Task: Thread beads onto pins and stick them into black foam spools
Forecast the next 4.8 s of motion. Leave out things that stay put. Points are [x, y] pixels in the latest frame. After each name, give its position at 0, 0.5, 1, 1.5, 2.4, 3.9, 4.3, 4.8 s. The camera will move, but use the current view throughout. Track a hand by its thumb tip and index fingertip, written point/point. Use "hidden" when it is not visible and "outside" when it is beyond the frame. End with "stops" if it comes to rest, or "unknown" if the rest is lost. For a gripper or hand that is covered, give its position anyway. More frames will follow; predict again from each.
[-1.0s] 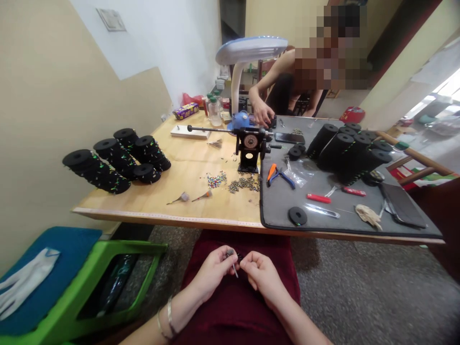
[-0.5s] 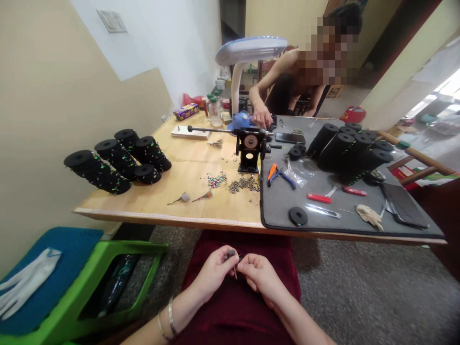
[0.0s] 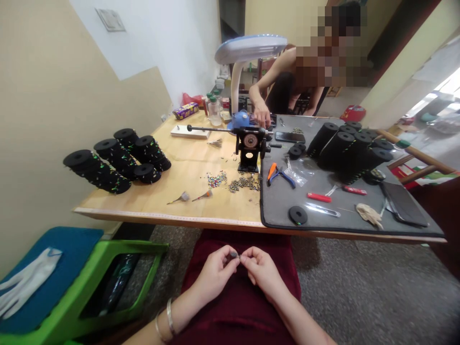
dark gray bead threader with silver handle: [234, 256] [235, 257] [228, 255] [217, 247] [220, 253] [238, 261] stops
left hand: [239, 261]/[237, 263] [241, 261]/[239, 263] [241, 256]/[240, 259] [227, 244]/[228, 246] [238, 247]/[234, 255] [245, 257]/[236, 261] stops
right hand: [239, 255]/[244, 261] [246, 249]/[250, 256] [241, 253]/[245, 258] [247, 260]/[251, 261] [240, 259]/[245, 265] [242, 250]/[246, 259] stops

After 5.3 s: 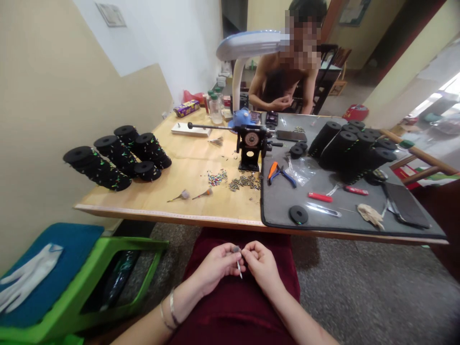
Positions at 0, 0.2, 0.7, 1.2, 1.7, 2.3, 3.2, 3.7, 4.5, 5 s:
dark gray bead threader with silver handle: [237, 257] [234, 254] [232, 252] [233, 250] [236, 253] [239, 255] [241, 258] [237, 255] [231, 245] [219, 246]
left hand: [245, 253]/[240, 255] [243, 251]/[239, 255] [240, 248]/[235, 251] [239, 252]/[236, 256] [241, 255]/[240, 260] [244, 259]/[243, 263] [244, 261]/[245, 265] [240, 260]/[241, 261] [238, 249]/[240, 249] [228, 248]/[230, 248]
right hand: [241, 249]/[245, 254] [242, 248]/[247, 256] [242, 250]/[249, 260] [242, 249]/[248, 259] [243, 251]/[245, 256] [248, 249]/[249, 252] [250, 248]/[251, 253] [252, 249]/[254, 251] [241, 257]/[246, 262] [247, 252]/[251, 257]

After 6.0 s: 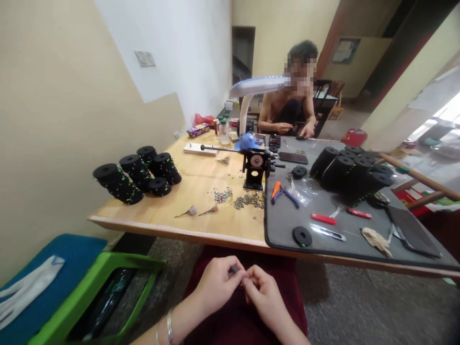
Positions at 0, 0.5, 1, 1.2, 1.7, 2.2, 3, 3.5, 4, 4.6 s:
dark gray bead threader with silver handle: [234, 270] [239, 220] [235, 221] stops
light gray bead threader with brass handle: [189, 211] [189, 211] [184, 211] [202, 248] [235, 276] [235, 277] [231, 272] [229, 270] [230, 275] [234, 279]
left hand: [243, 271]/[242, 278] [234, 221]/[239, 209] [185, 216]/[186, 210] [208, 251]/[207, 247] [243, 282]/[241, 280] [245, 282]/[241, 281] [241, 273]/[236, 279] [236, 272]/[233, 275] [233, 275]/[234, 278] [236, 280]/[237, 284]
right hand: [242, 275]/[247, 284] [254, 267]/[256, 277] [250, 265]/[252, 274] [243, 269]/[247, 277] [241, 269]/[245, 278] [240, 270]/[245, 278] [238, 279]/[242, 289] [238, 279]/[243, 289] [239, 278]/[245, 288] [243, 271]/[248, 281]

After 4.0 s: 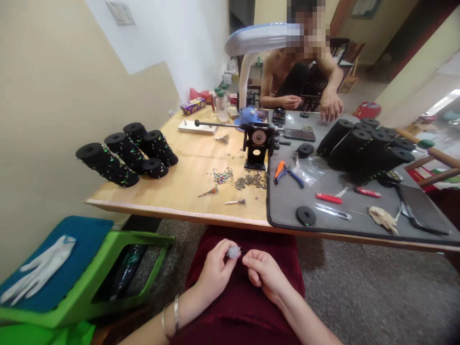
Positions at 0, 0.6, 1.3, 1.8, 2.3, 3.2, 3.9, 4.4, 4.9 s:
light gray bead threader with brass handle: [234, 253] [237, 257] [229, 256] [216, 252] [224, 246] [180, 196] stops
silver thread snips: [333, 211] [333, 211] [333, 211] [333, 211] [333, 211] [333, 211] [333, 211] [327, 209] [270, 254]
left hand: [236, 253]/[238, 256] [240, 257]/[240, 262] [240, 260]/[237, 264] [232, 264]/[226, 267] [246, 254]/[239, 258] [198, 211]/[200, 207] unknown
right hand: [243, 256]/[248, 265] [246, 250]/[251, 258] [239, 261]/[245, 268] [251, 258]/[246, 264] [251, 258]/[240, 256] [252, 244]/[251, 252] [257, 254]/[252, 257] [335, 213]/[331, 214] [275, 256]/[275, 259]

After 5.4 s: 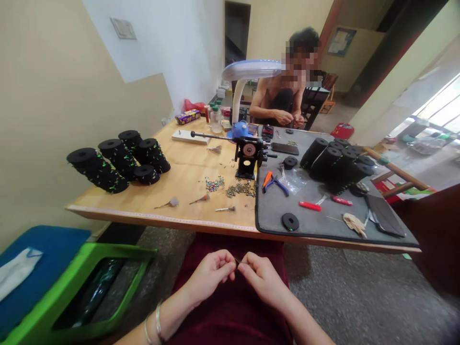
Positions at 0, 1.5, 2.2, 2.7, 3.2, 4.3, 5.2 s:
silver thread snips: [239, 264] [317, 224] stops
thin line with tiny beads: [236, 263] hidden hidden hidden hidden hidden [239, 237]
left hand: [240, 263]/[234, 270] [199, 232]/[202, 234] [197, 242]/[205, 237] [197, 241]/[204, 229] [199, 237]/[206, 224] [201, 234]/[206, 224] [234, 238]/[232, 245]
right hand: [240, 265]/[243, 276] [215, 238]/[216, 244] [207, 222]/[207, 226] [207, 221]/[208, 226] [218, 226]/[216, 230] [242, 227]/[240, 230] [247, 240]/[243, 243]

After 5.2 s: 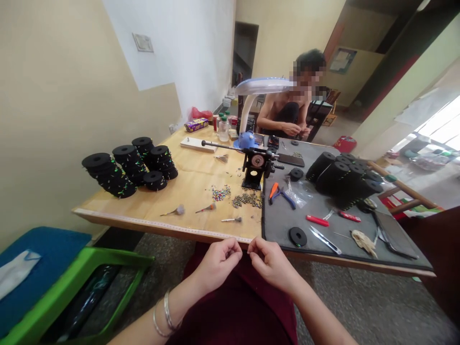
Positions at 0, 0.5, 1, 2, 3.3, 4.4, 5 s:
thin line with tiny beads: [247, 252] [247, 253] [247, 253] [243, 252] [245, 255] [245, 259] [245, 262]
left hand: [242, 253]/[240, 260] [241, 252]/[238, 259] [241, 253]/[238, 260] [240, 254]/[238, 261] [244, 253]/[242, 260] [245, 261]/[241, 268] [243, 265]/[240, 270]
right hand: [255, 255]/[251, 258] [254, 256]/[251, 258] [254, 254]/[251, 260] [249, 255]/[244, 258] [250, 258]/[248, 262] [254, 260]/[248, 265] [254, 267]/[249, 271]

